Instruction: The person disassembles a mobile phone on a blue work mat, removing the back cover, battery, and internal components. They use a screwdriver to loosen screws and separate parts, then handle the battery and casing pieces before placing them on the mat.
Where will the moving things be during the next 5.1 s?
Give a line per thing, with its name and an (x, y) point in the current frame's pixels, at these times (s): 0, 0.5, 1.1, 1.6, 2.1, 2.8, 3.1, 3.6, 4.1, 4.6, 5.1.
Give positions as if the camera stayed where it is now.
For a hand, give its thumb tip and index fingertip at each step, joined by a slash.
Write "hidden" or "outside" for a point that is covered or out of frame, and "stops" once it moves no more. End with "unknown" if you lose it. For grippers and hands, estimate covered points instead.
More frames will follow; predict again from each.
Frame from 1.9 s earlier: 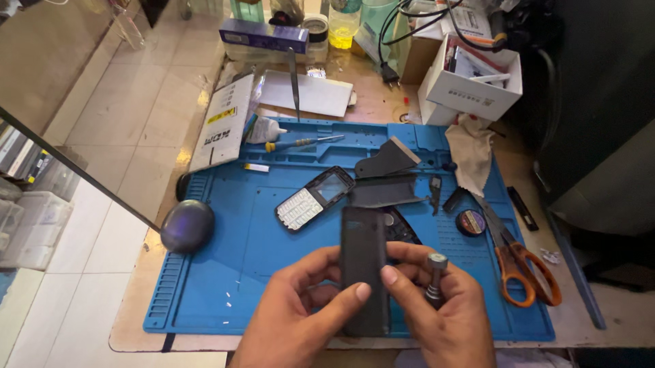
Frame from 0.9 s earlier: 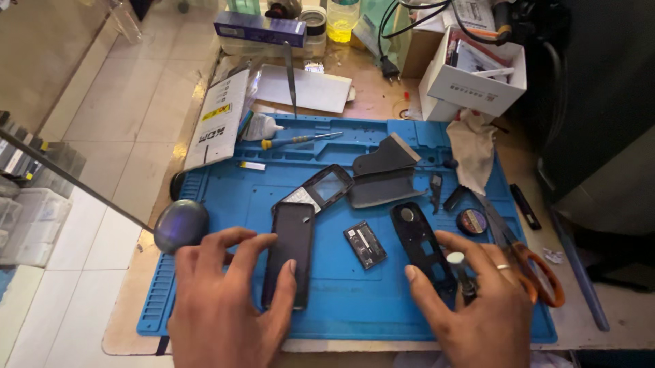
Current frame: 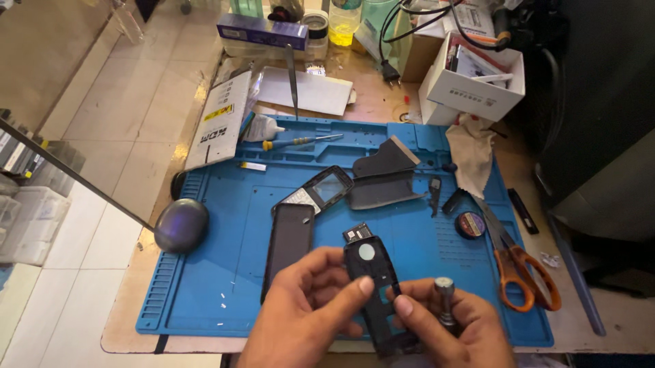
black phone middle frame with cutouts: (380, 294) (385, 288) (372, 286) (378, 279) (372, 283) stops
phone front housing with white keypad: (316, 195) (316, 195) (316, 195) (316, 195) (316, 195) (342, 184) (343, 185) (332, 188) (331, 188) (331, 187) (333, 192)
gray precision screwdriver: (447, 309) (457, 306) (437, 301) (438, 258) (436, 245) (416, 232) (417, 234) (420, 232) (424, 233) (419, 235) (413, 253)
left hand: (364, 282)/(364, 262) (342, 296)/(356, 279) (320, 283)/(340, 258) (358, 300)/(365, 257) (337, 225)/(343, 199) (337, 201)/(344, 188) (339, 200)/(336, 185) (342, 197)/(335, 174) (339, 201)/(334, 164) (340, 202)/(335, 161) (342, 207)/(338, 169)
right hand: (403, 300)/(402, 297) (417, 299)/(414, 278) (425, 300)/(410, 270) (417, 251)/(418, 220) (422, 240)/(422, 229) (399, 215)/(399, 199) (400, 212)/(402, 194) (407, 206)/(414, 195) (407, 207)/(415, 198) (401, 215)/(411, 204) (442, 203)/(445, 202)

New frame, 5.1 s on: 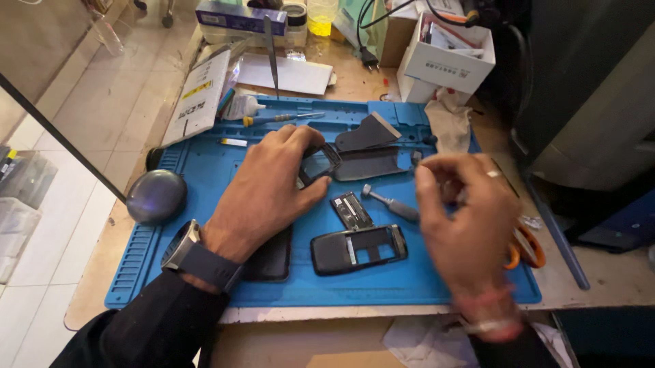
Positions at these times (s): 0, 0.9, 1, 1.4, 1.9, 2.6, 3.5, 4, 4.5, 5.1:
black phone back cover: (271, 256) (271, 256) (271, 256) (271, 256) (271, 256) (271, 256) (271, 256) (279, 249) (280, 246) (285, 244)
phone front housing with white keypad: (316, 166) (316, 166) (316, 166) (315, 166) (313, 166) (330, 164) (339, 163) (340, 172) (345, 172) (355, 159)
left hand: (326, 181)/(320, 144) (324, 182)/(317, 145) (324, 182)/(317, 145) (323, 182)/(316, 145) (323, 181)/(316, 140) (341, 188)/(344, 131) (322, 152)/(317, 140) (332, 198)/(321, 145) (326, 228)/(329, 133) (317, 197)/(312, 138)
right hand: (424, 169)/(427, 169) (583, 258)/(649, 236) (584, 260)/(650, 239) (582, 258)/(645, 236) (604, 281)/(615, 289) (363, 150)/(362, 120) (369, 153)/(366, 137) (372, 159)/(366, 149) (375, 156)/(368, 149) (389, 148)/(378, 140)

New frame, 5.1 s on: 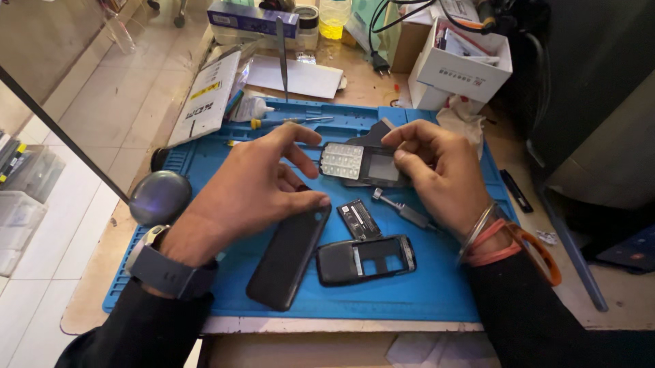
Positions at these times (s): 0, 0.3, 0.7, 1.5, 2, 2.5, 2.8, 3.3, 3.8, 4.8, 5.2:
black phone back cover: (290, 251) (295, 239) (291, 242) stops
phone front housing with white keypad: (363, 165) (364, 167) (374, 156) (361, 166) (367, 166) (356, 143) (327, 145) (307, 156) (310, 144) (303, 140) (306, 160)
left hand: (324, 203)/(321, 143) (319, 186)/(320, 154) (322, 186)/(319, 165) (330, 170)/(327, 149) (349, 154)/(344, 164) (350, 117)/(354, 129) (338, 115)/(335, 108) (341, 141)/(337, 116) (349, 148)/(332, 141) (330, 144)/(327, 139) (322, 165)/(324, 154)
right hand: (398, 155)/(387, 146) (399, 155)/(381, 145) (412, 148)/(390, 141) (378, 161)/(362, 150) (372, 160)/(362, 162) (407, 133)/(379, 150) (381, 159)/(379, 153) (369, 178)/(372, 172) (358, 191)/(364, 181) (361, 195)/(366, 182) (366, 190)/(365, 181)

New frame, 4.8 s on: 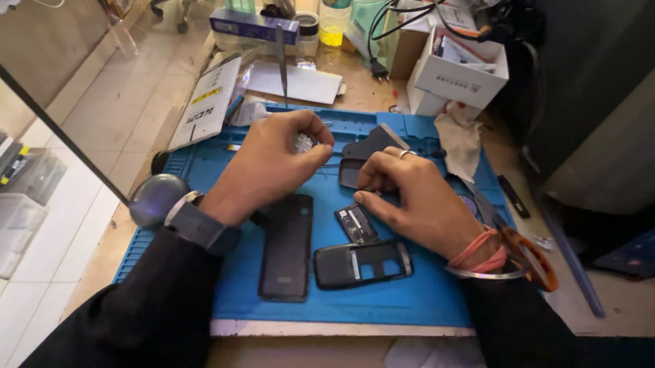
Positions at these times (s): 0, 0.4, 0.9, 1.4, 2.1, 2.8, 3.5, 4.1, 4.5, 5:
phone front housing with white keypad: (302, 145) (305, 165) (304, 166) (304, 167) hidden hidden hidden hidden hidden hidden
gray precision screwdriver: (404, 217) (404, 217) (404, 217) (404, 217) (404, 217) (404, 217) (402, 212) (411, 211) (421, 200) (427, 212)
broken dark gray phone cover: (353, 173) (353, 173) (353, 173) (353, 173) (353, 173) (353, 173) (353, 173) (381, 174) (380, 178) (374, 178)
left hand: (329, 149)/(325, 144) (321, 169)/(323, 159) (312, 164)/(322, 161) (318, 170)/(318, 163) (315, 169)/(315, 163) (316, 168)/(311, 164) (324, 168)/(323, 158) (352, 202)/(356, 186) (338, 190)/(349, 185) (338, 174)/(334, 149)
right hand: (359, 200)/(365, 187) (364, 194)/(363, 186) (366, 192)/(362, 184) (365, 191)/(363, 184) (376, 171)/(374, 166) (425, 246)/(422, 226) (406, 236)/(404, 219) (407, 218)/(408, 200) (433, 200)/(427, 201) (409, 208)/(419, 197)

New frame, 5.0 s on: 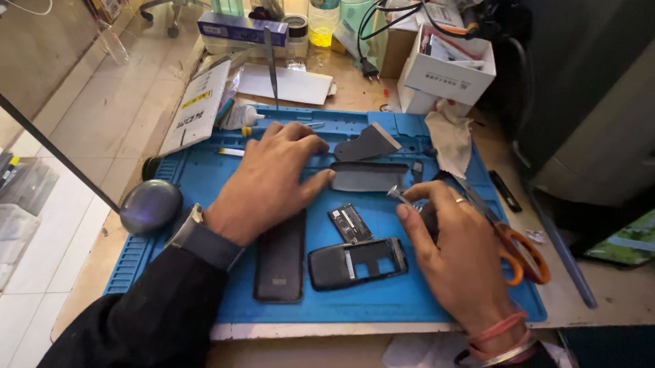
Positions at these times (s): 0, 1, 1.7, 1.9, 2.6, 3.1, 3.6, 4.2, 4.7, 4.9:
broken dark gray phone cover: (366, 178) (366, 177) (366, 177) (366, 177) (364, 175) (368, 169) (368, 173) (359, 165) stops
left hand: (331, 175)/(326, 149) (302, 151)/(304, 135) (300, 149)/(300, 125) (303, 150)/(299, 129) (302, 155)/(300, 129) (301, 155)/(300, 129) (302, 155)/(300, 129) (302, 155)/(299, 131) (302, 154)/(299, 128) (307, 146)/(302, 124)
right hand: (403, 206)/(412, 195) (411, 200)/(416, 202) (401, 215)/(401, 198) (406, 211)/(400, 184) (405, 194)/(397, 172) (410, 176)/(400, 159) (396, 166)/(388, 138) (381, 152)/(387, 136) (367, 139)/(390, 119) (373, 138)/(385, 129)

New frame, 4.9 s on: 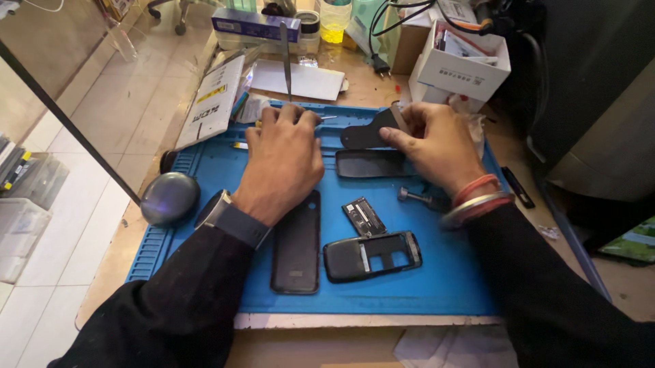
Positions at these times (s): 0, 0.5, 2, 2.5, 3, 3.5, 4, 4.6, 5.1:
dark gray scraper with metal blade: (375, 130) (373, 123) (366, 117) (386, 125) (388, 126) (388, 126) (388, 126) (388, 126) hidden
round dark earbud case: (170, 198) (170, 198) (170, 198) (170, 198) (177, 198) (184, 198) (191, 197) (367, 179) (407, 173)
left hand: (318, 142)/(314, 120) (352, 131)/(352, 117) (338, 100)/(330, 90) (275, 72)/(271, 72) (233, 167)/(214, 157) (191, 214)/(207, 171) (209, 214)/(200, 156) (372, 178)/(362, 159) (408, 186)/(410, 144)
right hand: (384, 134)/(396, 126) (396, 109)/(385, 116) (388, 113)/(385, 112) (403, 116)/(419, 108) (410, 102)/(415, 104) (413, 96)/(411, 97) (437, 145)/(434, 146) (373, 208)/(379, 146) (428, 158)/(427, 149)

